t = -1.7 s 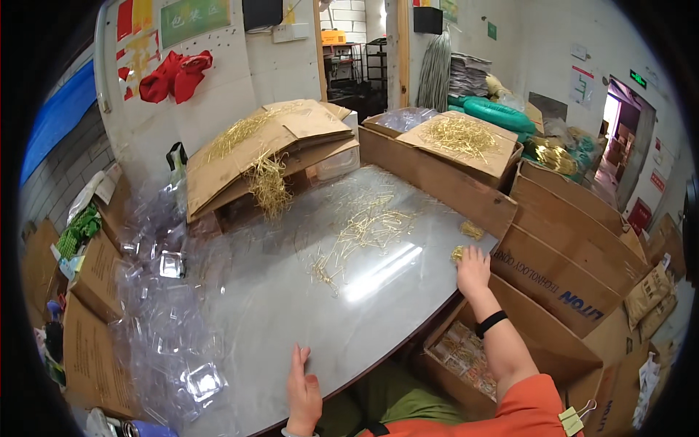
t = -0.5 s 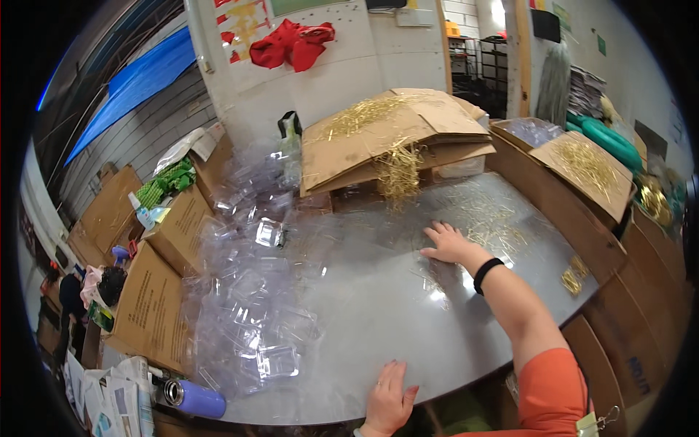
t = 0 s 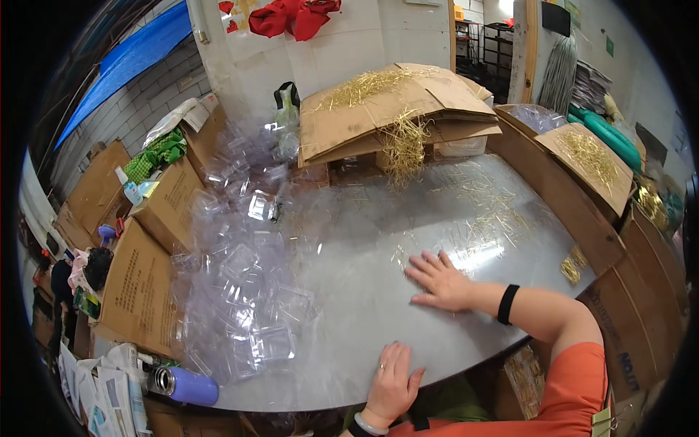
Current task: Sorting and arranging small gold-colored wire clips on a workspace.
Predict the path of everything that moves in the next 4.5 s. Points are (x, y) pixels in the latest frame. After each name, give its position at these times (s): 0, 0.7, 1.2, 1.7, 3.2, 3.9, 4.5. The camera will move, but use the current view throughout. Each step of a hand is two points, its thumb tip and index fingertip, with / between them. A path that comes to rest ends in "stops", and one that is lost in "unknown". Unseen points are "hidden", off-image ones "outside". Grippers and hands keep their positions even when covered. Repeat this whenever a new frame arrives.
first bunch of gold wire clips: (435, 275) (422, 308) (431, 309) (429, 314) (405, 352) (410, 356) (418, 358)
left hand: (424, 368)/(407, 348) (428, 368)/(413, 350) (426, 365)/(415, 350) (406, 363)/(392, 340) (414, 370)/(397, 338) (413, 370)/(399, 339) (414, 372)/(405, 346)
right hand: (413, 300)/(407, 269) (404, 238)/(399, 234) (385, 334)/(379, 328) (439, 333)/(442, 318) (421, 363)/(413, 347) (425, 346)/(418, 340) (447, 328)/(447, 321)

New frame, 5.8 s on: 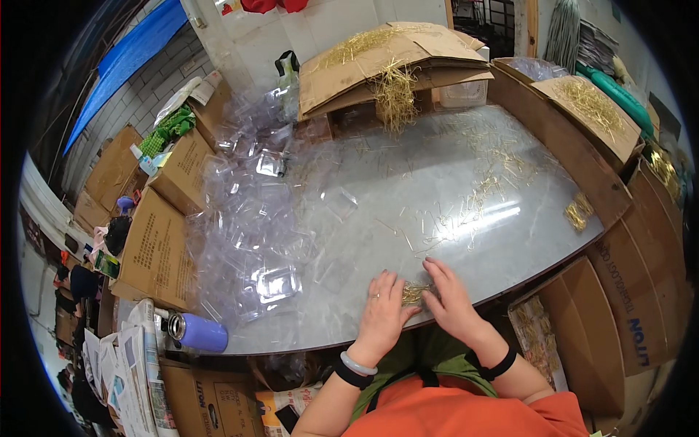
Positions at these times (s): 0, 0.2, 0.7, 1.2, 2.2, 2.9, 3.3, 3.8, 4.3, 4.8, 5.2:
first bunch of gold wire clips: (412, 295) (412, 292) (414, 291) (403, 297) (391, 294) (406, 294) (405, 294) (405, 293) (405, 292) (405, 295) (416, 290)
clear plastic tray: hidden hidden (335, 272) (335, 272) (335, 272) (335, 272) (335, 272) (335, 272) (321, 284) (364, 314) (364, 318)
left hand: (415, 308)/(402, 280) (412, 307)/(401, 278) (409, 307)/(403, 278) (407, 311)/(386, 265) (393, 311)/(384, 288) (402, 308)/(399, 276) (399, 306)/(397, 274) (398, 305)/(391, 271) (325, 289)/(327, 301) (360, 311)/(367, 317) (351, 315)/(356, 320)
right hand: (423, 299)/(420, 264) (423, 305)/(414, 265) (427, 299)/(423, 268) (417, 309)/(400, 277) (413, 309)/(395, 281) (419, 316)/(416, 272) (421, 301)/(415, 261) (409, 310)/(399, 288) (427, 297)/(415, 280) (404, 281)/(400, 269) (428, 264)/(429, 263)

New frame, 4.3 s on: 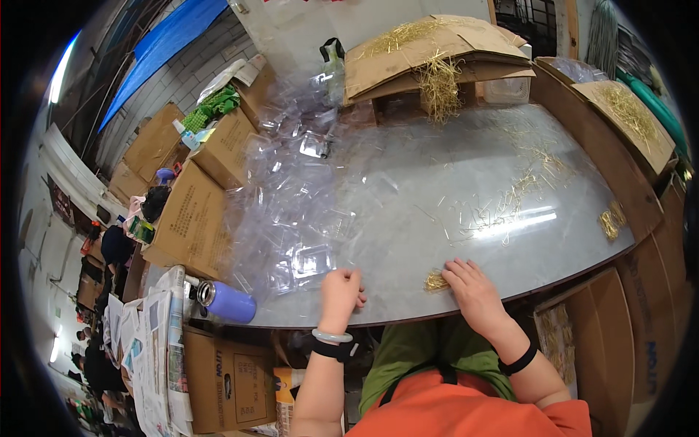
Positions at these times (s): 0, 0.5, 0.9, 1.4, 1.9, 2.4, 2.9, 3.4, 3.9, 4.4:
first bunch of gold wire clips: (436, 281) (436, 282) (447, 280) (432, 287) (420, 345) (420, 290) (434, 285) (432, 285) (434, 287) (380, 268)
clear plastic tray: (355, 265) (393, 298) (392, 302) (421, 348) (419, 344) (421, 290) (435, 284) (431, 285) (433, 287) (381, 269)
second bunch of gold wire clips: hidden hidden hidden hidden hidden (474, 219) (474, 219) (474, 219) (474, 219) (467, 242)
left hand: (358, 271)/(359, 282) (390, 295)/(396, 301) (381, 298)/(385, 304) (403, 347)/(402, 355) (410, 345)/(411, 350) (407, 293)/(404, 297) (430, 302)/(424, 278) (431, 303)/(430, 278) (433, 313)/(428, 284) (412, 303)/(402, 278)
right hand: (457, 288)/(447, 270) (437, 268)/(434, 256) (461, 255)/(462, 253) (453, 295)/(441, 278) (440, 349)/(427, 337) (441, 287)/(431, 277) (462, 291)/(457, 276) (450, 288)/(444, 276) (455, 271)/(461, 233) (463, 266)/(472, 230)

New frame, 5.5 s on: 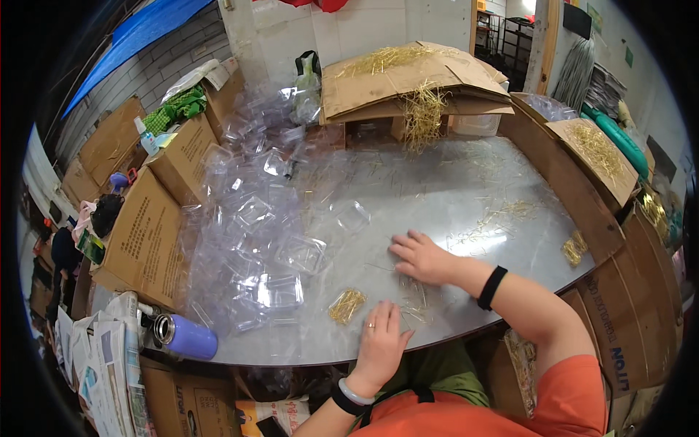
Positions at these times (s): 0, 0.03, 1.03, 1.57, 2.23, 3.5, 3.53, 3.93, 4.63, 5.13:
second bunch of gold wire clips: (414, 293) (413, 293) (411, 301) (418, 307) (412, 308) (410, 311) (408, 311) (405, 312) (412, 310) (424, 312)
left hand: (409, 333)/(396, 308) (408, 333)/(392, 306) (414, 327)/(381, 288) (419, 331)/(399, 288) (418, 335)/(389, 285) (394, 318)/(390, 283) (390, 319)/(387, 283) (394, 332)/(386, 287) (400, 328)/(400, 294) (410, 326)/(410, 291)
right hand: (402, 265)/(395, 244) (401, 275)/(393, 254) (437, 304)/(433, 276) (428, 254)/(437, 249) (435, 318)/(415, 288) (418, 326)/(418, 289) (415, 329)/(414, 291) (409, 336)/(409, 293) (414, 324)/(418, 289) (428, 329)/(419, 288)

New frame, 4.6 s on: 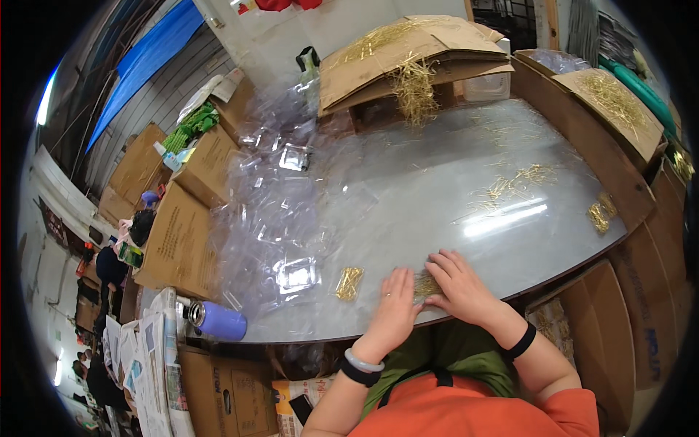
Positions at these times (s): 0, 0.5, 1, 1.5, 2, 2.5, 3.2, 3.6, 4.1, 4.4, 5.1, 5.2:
first bunch of gold wire clips: (348, 282) (348, 282) (348, 282) (348, 282) (348, 282) (348, 282) (348, 282) (348, 282) (348, 282) (351, 281) (416, 357) (413, 346)
clear plastic tray: (348, 283) (348, 283) (348, 283) (348, 283) (348, 283) (348, 283) (348, 283) (348, 283) (348, 283) (351, 282) (416, 356) (414, 347)
second bunch of gold wire clips: (424, 285) (435, 287) (442, 287) (428, 289) (442, 281) (445, 281) (436, 285) (430, 289) (422, 293) (423, 293) (417, 305) (415, 309)
left hand: (415, 303)/(413, 270) (426, 301)/(424, 266) (435, 300)/(435, 271) (421, 299)/(414, 288) (436, 302)/(426, 265) (428, 300)/(433, 271) (425, 301)/(427, 267) (427, 300)/(428, 266) (371, 310)/(367, 296) (335, 300)/(345, 301) (395, 359)/(401, 365) (399, 351)/(404, 357)
right hand: (428, 299)/(430, 263) (442, 304)/(428, 262) (440, 300)/(444, 259) (439, 303)/(431, 279) (452, 292)/(458, 253) (461, 287)/(460, 251) (443, 294)/(434, 263) (442, 297)/(435, 274) (444, 298)/(434, 280) (444, 296)/(434, 280) (440, 307)/(427, 290) (437, 314)/(423, 297)

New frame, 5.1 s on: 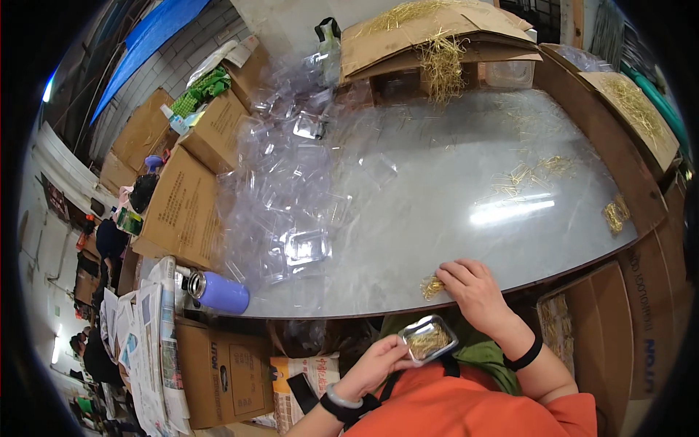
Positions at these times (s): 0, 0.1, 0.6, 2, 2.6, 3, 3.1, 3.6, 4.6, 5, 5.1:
first bunch of gold wire clips: (427, 341) (425, 329) (414, 335) (429, 275) (428, 276) (418, 281) (417, 282) (426, 275) (425, 277) (418, 280) (417, 283)
clear plastic tray: (427, 340) (426, 330) (417, 335) (430, 277) (429, 277) (419, 282) (418, 283) (426, 276) (426, 278) (419, 281) (418, 283)
second bunch of gold wire clips: (431, 286) (429, 290) (417, 332) (432, 275) (430, 276) (420, 281) (419, 282) (429, 274) (428, 277) (420, 280) (419, 282)
left hand: (404, 342)/(409, 348) (408, 334)/(413, 340) (401, 332)/(408, 337) (432, 295)/(418, 264) (434, 295)/(419, 264) (436, 298)/(409, 256) (436, 299)/(408, 256) (418, 290)/(416, 262) (426, 297)/(415, 264) (412, 308)/(400, 261) (411, 306)/(398, 259)
right hand: (455, 290)/(443, 271) (451, 297)/(439, 278) (433, 333)/(426, 319) (454, 262)/(450, 255) (444, 263)/(442, 257) (432, 279)/(429, 257) (431, 281)/(428, 258) (439, 281)/(438, 254) (443, 284)/(442, 263) (418, 309)/(425, 268) (415, 302)/(421, 265)

